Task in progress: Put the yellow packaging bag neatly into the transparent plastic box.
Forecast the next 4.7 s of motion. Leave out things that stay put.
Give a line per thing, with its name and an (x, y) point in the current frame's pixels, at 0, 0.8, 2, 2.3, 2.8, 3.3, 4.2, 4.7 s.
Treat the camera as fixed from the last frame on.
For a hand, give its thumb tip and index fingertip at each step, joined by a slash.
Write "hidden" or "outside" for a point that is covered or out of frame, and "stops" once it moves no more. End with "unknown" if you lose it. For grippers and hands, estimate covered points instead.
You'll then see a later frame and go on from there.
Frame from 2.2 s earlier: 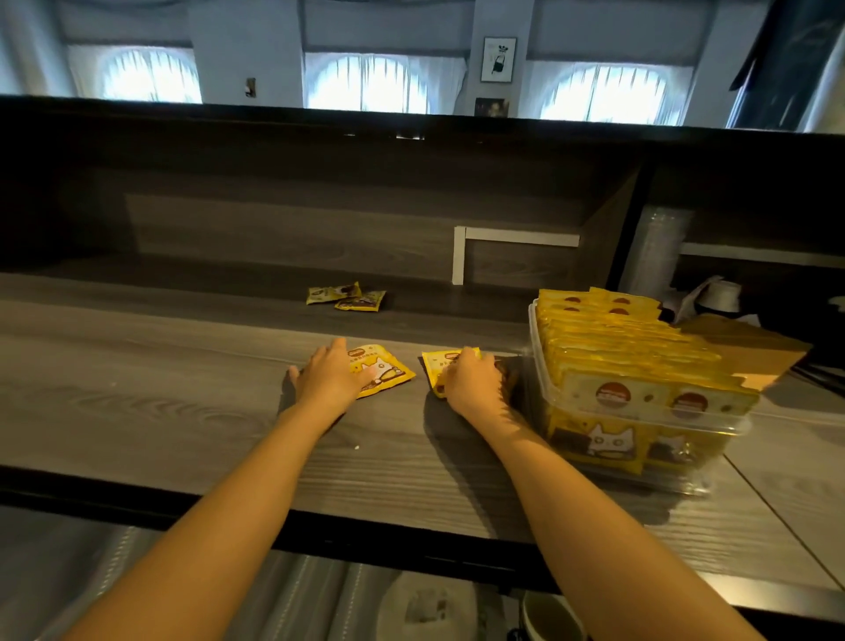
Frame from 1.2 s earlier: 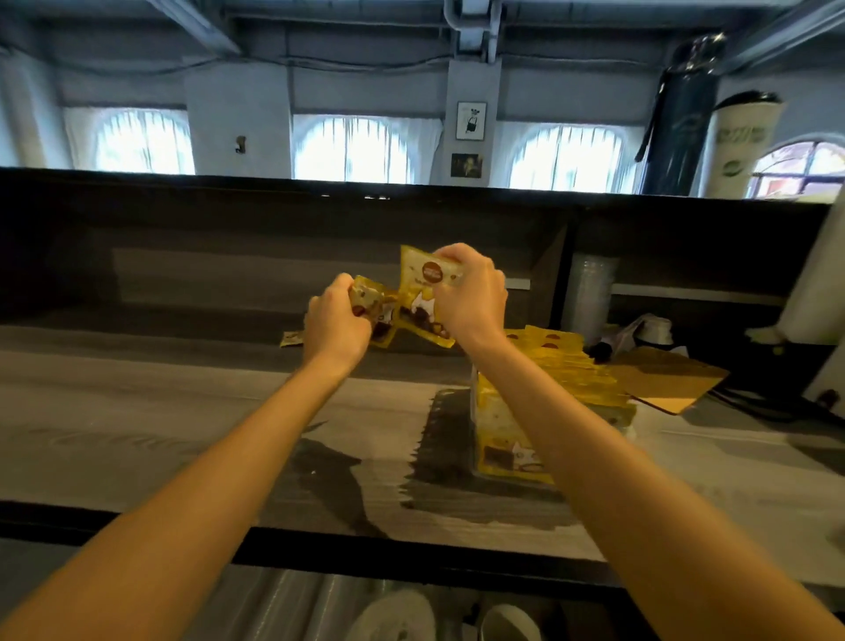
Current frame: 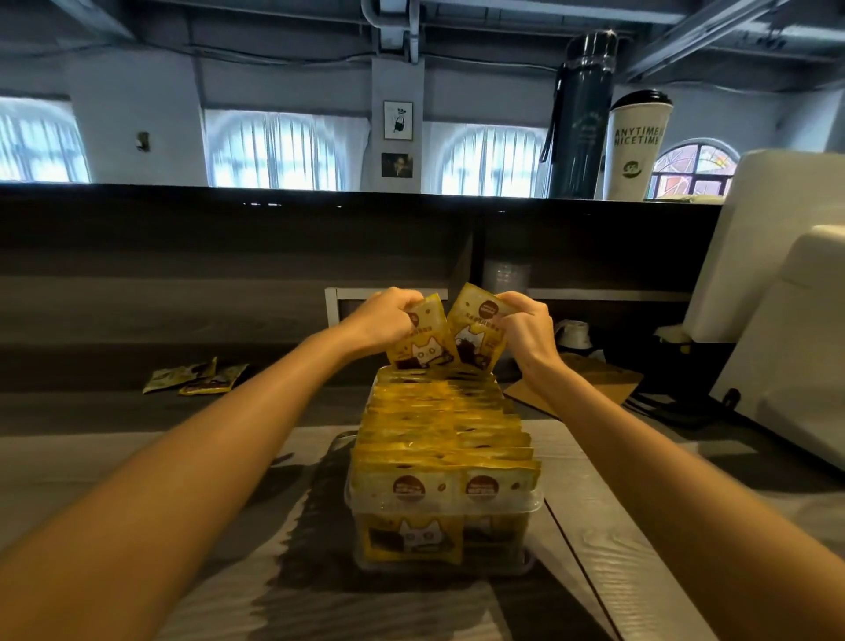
yellow cat-print snack packet: (421, 336) (416, 368) hidden hidden hidden hidden hidden hidden
yellow cat-print snack packet: (477, 328) (458, 364) hidden hidden hidden hidden hidden hidden
yellow cat-print snack packet: (178, 377) (178, 377) (178, 377) (179, 373) (161, 402) (181, 473) (157, 405) (330, 321)
yellow cat-print snack packet: (215, 381) (215, 381) (215, 381) (210, 380) (211, 398) (208, 470) (217, 436) (414, 305)
left hand: (409, 322)/(431, 322) (399, 355)/(419, 353) (160, 408)/(162, 398) (177, 397)/(168, 375) (149, 428)/(146, 430) (166, 457)/(156, 473) (120, 396)/(116, 384) (298, 313)/(313, 301)
right hand: (501, 320)/(487, 302) (464, 351)/(455, 349) (201, 413)/(212, 384) (198, 398)/(210, 381) (192, 422)/(210, 429) (214, 463)/(235, 488) (220, 397)/(227, 376) (423, 290)/(420, 268)

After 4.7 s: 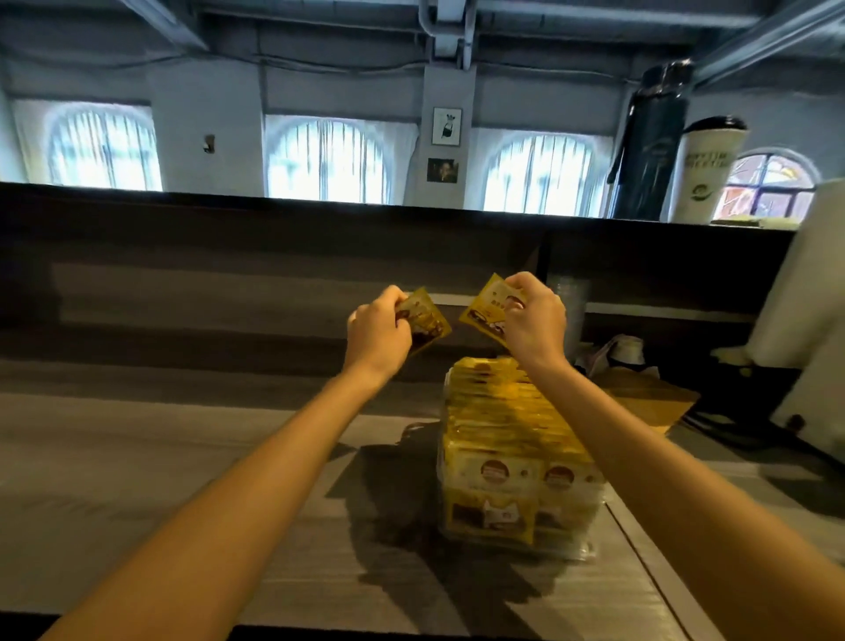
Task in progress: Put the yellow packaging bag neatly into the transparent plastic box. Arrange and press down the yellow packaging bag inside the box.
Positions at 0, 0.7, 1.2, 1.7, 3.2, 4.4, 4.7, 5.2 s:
yellow cat-print snack packet: (421, 321) (505, 327) (503, 346) (492, 354) hidden hidden hidden hidden
yellow cat-print snack packet: (494, 312) (545, 327) (539, 345) (527, 349) (514, 356) stops
left hand: (398, 313)/(409, 303) (490, 312)/(511, 314) (489, 341)/(507, 345) (486, 336)/(500, 342) (504, 388)/(509, 367) (489, 428)/(492, 414) (491, 425)/(495, 393) (487, 456)/(508, 427)
right hand: (506, 300)/(503, 279) (560, 308)/(551, 291) (545, 326)/(528, 310) (528, 329)/(522, 328) (525, 379)/(515, 371) (543, 435)/(525, 405) (536, 427)/(515, 404) (540, 445)/(519, 430)

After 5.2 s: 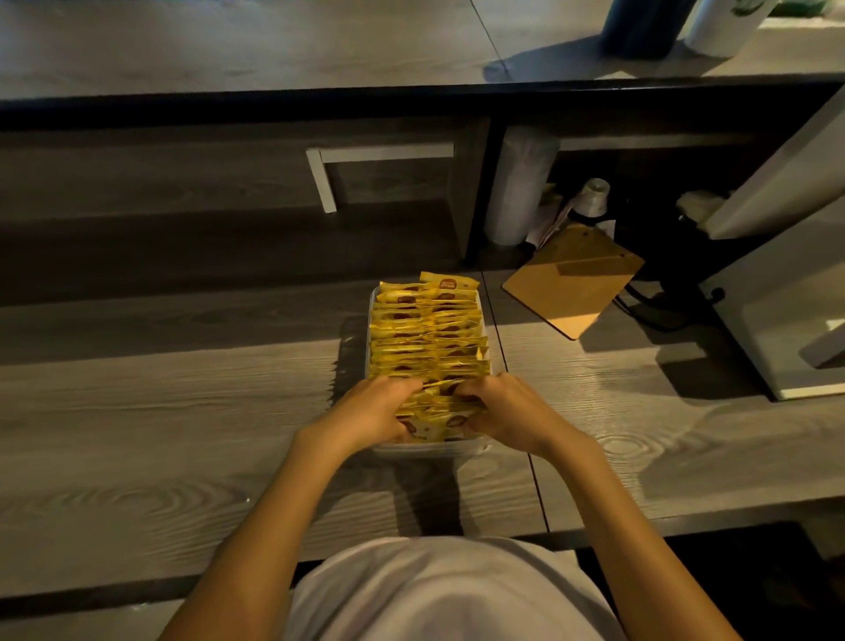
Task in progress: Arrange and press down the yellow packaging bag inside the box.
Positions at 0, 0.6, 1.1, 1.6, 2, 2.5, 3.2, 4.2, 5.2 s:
left hand: (413, 435)/(435, 389) (411, 378)/(418, 356) (404, 392)/(422, 376) (404, 391)/(421, 367) (409, 363)/(422, 333) (408, 367)/(425, 347) (403, 339)/(419, 329) (403, 347)/(421, 335) (401, 317)/(415, 304)
right hand: (458, 422)/(443, 395) (474, 373)/(462, 351) (462, 381)/(443, 372) (461, 387)/(445, 373) (459, 364)/(444, 331) (450, 361)/(435, 344) (456, 339)/(450, 327) (457, 336)/(438, 323) (457, 307)/(439, 300)

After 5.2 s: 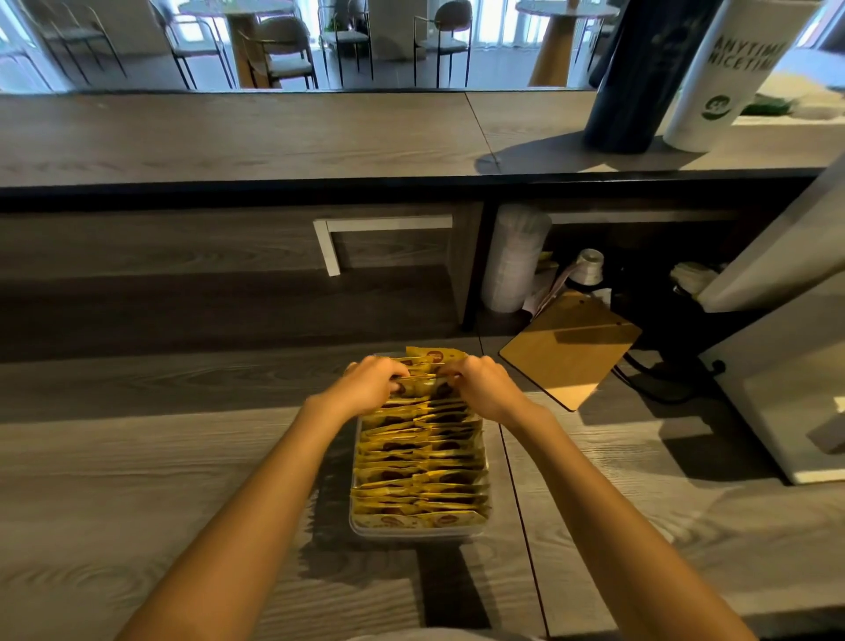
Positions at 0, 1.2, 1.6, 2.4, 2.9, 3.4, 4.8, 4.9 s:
left hand: (396, 386)/(411, 373) (402, 362)/(410, 366) (392, 366)/(397, 337) (407, 362)/(403, 329) (402, 445)/(396, 400) (407, 414)/(396, 373) (398, 488)/(389, 481) (393, 501)/(388, 480)
right hand: (452, 377)/(434, 368) (451, 357)/(439, 352) (450, 370)/(443, 336) (437, 356)/(446, 325) (427, 448)/(441, 400) (427, 424)/(437, 380) (454, 473)/(450, 454) (456, 475)/(449, 455)

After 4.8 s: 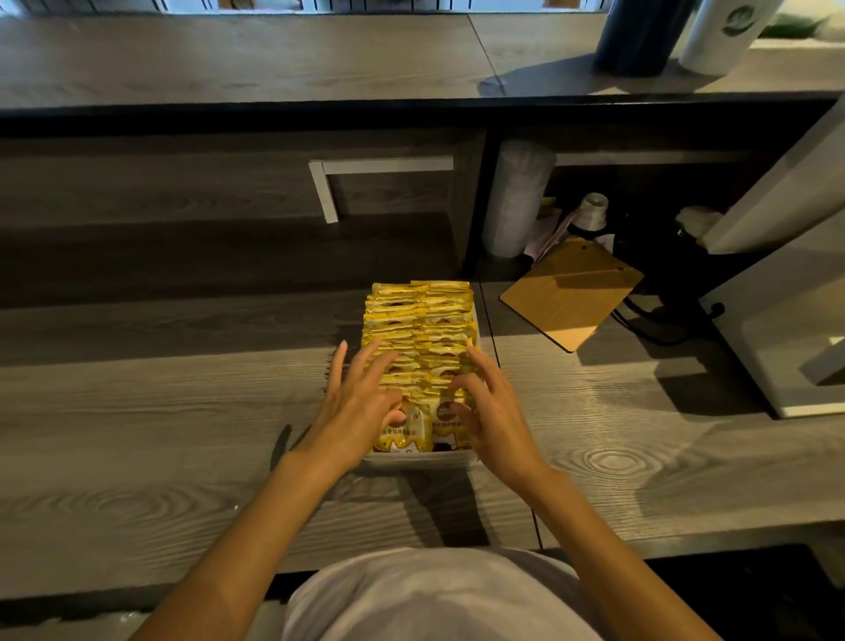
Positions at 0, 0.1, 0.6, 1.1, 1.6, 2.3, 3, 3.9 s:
transparent plastic box of yellow packets: (420, 375) (420, 375) (420, 375) (421, 376) (423, 338) (418, 281) stops
left hand: (399, 419)/(391, 414) (394, 432)/(390, 412) (395, 440)/(401, 415) (406, 477)/(418, 418) (410, 410)/(421, 360) (409, 332)/(412, 304) (403, 316)/(403, 312) (388, 306)/(385, 298)
right hand: (454, 406)/(449, 386) (455, 407)/(449, 387) (457, 427)/(454, 388) (448, 468)/(431, 415) (448, 407)/(428, 366) (438, 333)/(425, 302) (446, 316)/(437, 291) (428, 312)/(434, 311)

